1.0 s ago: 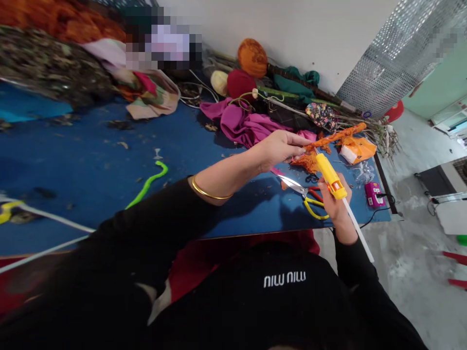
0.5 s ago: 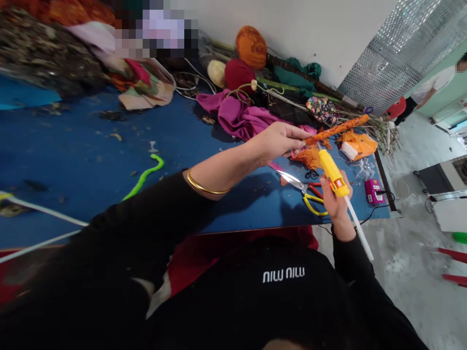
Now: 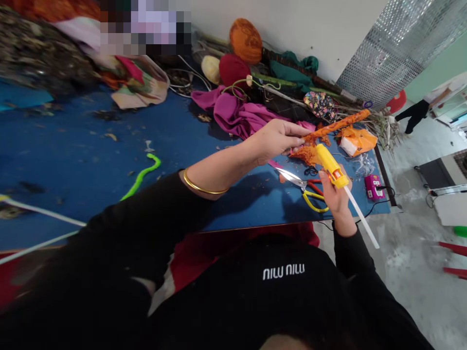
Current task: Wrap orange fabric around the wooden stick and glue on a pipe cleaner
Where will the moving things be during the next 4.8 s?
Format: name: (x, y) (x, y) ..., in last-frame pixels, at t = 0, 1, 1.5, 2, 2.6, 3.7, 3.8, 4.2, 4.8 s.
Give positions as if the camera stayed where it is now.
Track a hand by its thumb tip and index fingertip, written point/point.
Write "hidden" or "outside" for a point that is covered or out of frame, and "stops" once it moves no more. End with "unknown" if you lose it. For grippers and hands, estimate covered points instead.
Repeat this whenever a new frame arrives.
wooden stick wrapped in orange fabric: (321, 132) (320, 128) (322, 126) (320, 126) (322, 130) (323, 137) (323, 137) (321, 139) (312, 146)
yellow hot glue gun: (331, 166) (331, 171) (330, 173) (368, 159) stops
left hand: (304, 147)/(315, 135) (302, 144)/(314, 133) (305, 141)/(314, 133) (302, 140)/(313, 134) (305, 145)/(314, 135) (305, 149)/(318, 141) (306, 150)/(317, 142) (304, 149)/(315, 140) (303, 150)/(310, 148)
right hand: (319, 171)/(321, 174) (319, 174)/(322, 180) (318, 176)/(323, 180) (360, 166)/(368, 160) (365, 163)/(373, 155) (317, 151)/(317, 152) (317, 151)/(317, 152) (318, 152)/(316, 155) (318, 147)/(314, 150)

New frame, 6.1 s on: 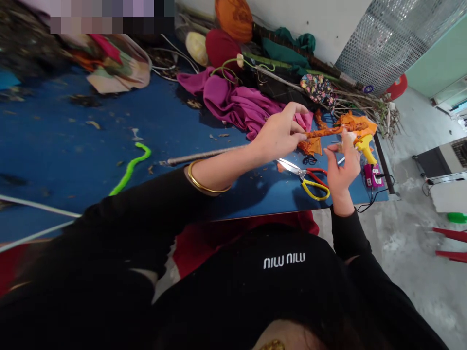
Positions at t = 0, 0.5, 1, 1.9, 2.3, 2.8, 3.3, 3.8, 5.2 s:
wooden stick wrapped in orange fabric: (309, 134) (251, 138) (247, 96) (287, 56) (280, 74) (272, 78) (275, 76) (276, 81) (269, 85)
left hand: (301, 138)/(309, 116) (300, 144)/(314, 118) (299, 123)/(308, 113) (301, 80)/(299, 107) (292, 99)/(286, 113) (302, 97)/(292, 110) (290, 101)/(297, 110) (292, 99)/(289, 110) (246, 104)/(248, 95)
right hand: (324, 146)/(333, 132) (307, 139)/(302, 124) (322, 150)/(325, 146) (298, 124)/(289, 141) (295, 129)/(297, 143) (295, 131)/(308, 122) (295, 129)/(293, 144) (291, 129)/(297, 134) (324, 113)/(308, 130)

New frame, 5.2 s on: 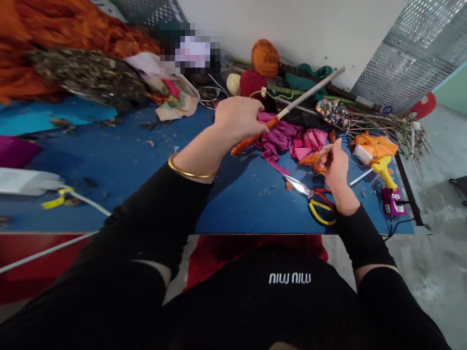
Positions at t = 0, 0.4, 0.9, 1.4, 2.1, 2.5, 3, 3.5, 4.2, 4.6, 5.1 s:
orange fabric scrap: (314, 161) (314, 161) (316, 160) (351, 138) (345, 140) (337, 141) (337, 140) (336, 139) (350, 137) stops
left hand: (265, 128)/(268, 120) (309, 145)/(301, 156) (308, 142)/(305, 141) (312, 151)/(300, 150) (316, 151)/(307, 153) (315, 146)/(312, 155) (315, 155)/(304, 154) (318, 155)/(307, 150) (320, 153)/(309, 153) (318, 138)/(298, 156) (316, 125)/(305, 163)
right hand: (335, 135)/(320, 151) (350, 137)/(311, 132) (318, 159)/(321, 145) (359, 139)/(364, 133) (348, 143)/(362, 130) (346, 137)/(351, 127) (335, 140)/(338, 129) (333, 141)/(337, 131) (328, 142)/(329, 134) (315, 148)/(315, 143) (316, 147)/(315, 144)

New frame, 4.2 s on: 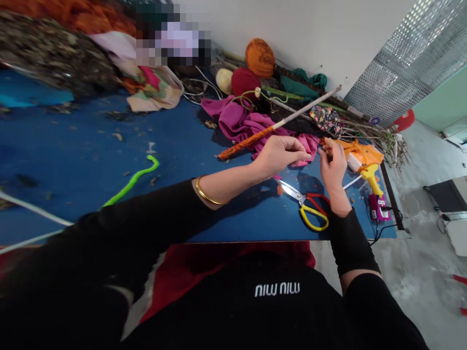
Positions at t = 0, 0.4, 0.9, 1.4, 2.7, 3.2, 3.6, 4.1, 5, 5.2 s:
left hand: (313, 159)/(302, 157) (313, 144)/(291, 160) (313, 132)/(298, 168) (289, 115)/(290, 174) (303, 127)/(292, 178) (298, 130)/(294, 180) (293, 127)/(293, 177) (298, 130)/(294, 176) (292, 130)/(292, 175) (300, 130)/(294, 174)
right hand: (321, 148)/(322, 140) (308, 153)/(308, 148) (309, 152)/(307, 149) (309, 152)/(308, 148) (304, 149)/(297, 149) (313, 141)/(306, 143) (300, 146)/(292, 147) (301, 147)/(296, 153) (296, 148)/(289, 149) (297, 148)/(291, 151)

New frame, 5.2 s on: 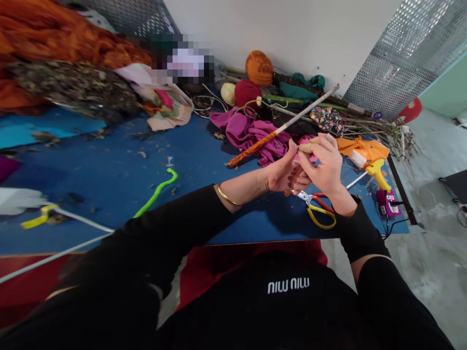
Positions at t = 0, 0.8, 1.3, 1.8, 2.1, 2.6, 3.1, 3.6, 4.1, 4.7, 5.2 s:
left hand: (300, 132)/(298, 175) (313, 135)/(292, 158) (310, 141)/(302, 141) (317, 144)/(301, 148) (302, 126)/(291, 136) (298, 130)/(300, 132) (293, 133)/(291, 139) (299, 131)/(295, 127) (289, 120)/(290, 126) (298, 125)/(294, 129) (290, 126)/(296, 130)
right hand: (299, 150)/(293, 153) (317, 134)/(314, 139) (310, 133)/(316, 146) (303, 140)/(311, 143) (323, 127)/(304, 133) (347, 123)/(297, 133) (338, 123)/(294, 134) (349, 120)/(302, 121) (344, 120)/(295, 121) (323, 135)/(292, 127) (296, 148)/(290, 127)

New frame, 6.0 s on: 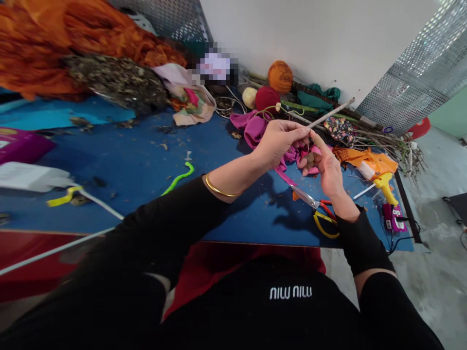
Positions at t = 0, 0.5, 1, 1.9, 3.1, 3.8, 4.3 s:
left hand: (310, 131)/(309, 138) (305, 135)/(309, 139) (313, 128)/(315, 136) (319, 128)/(311, 133) (308, 128)/(300, 135) (310, 123)/(298, 145) (318, 146)/(309, 150)
right hand: (328, 148)/(310, 131) (308, 161)/(304, 133) (351, 138)/(312, 127) (349, 137)/(306, 131) (359, 137)/(327, 125) (355, 138)/(321, 129) (356, 140)/(320, 131)

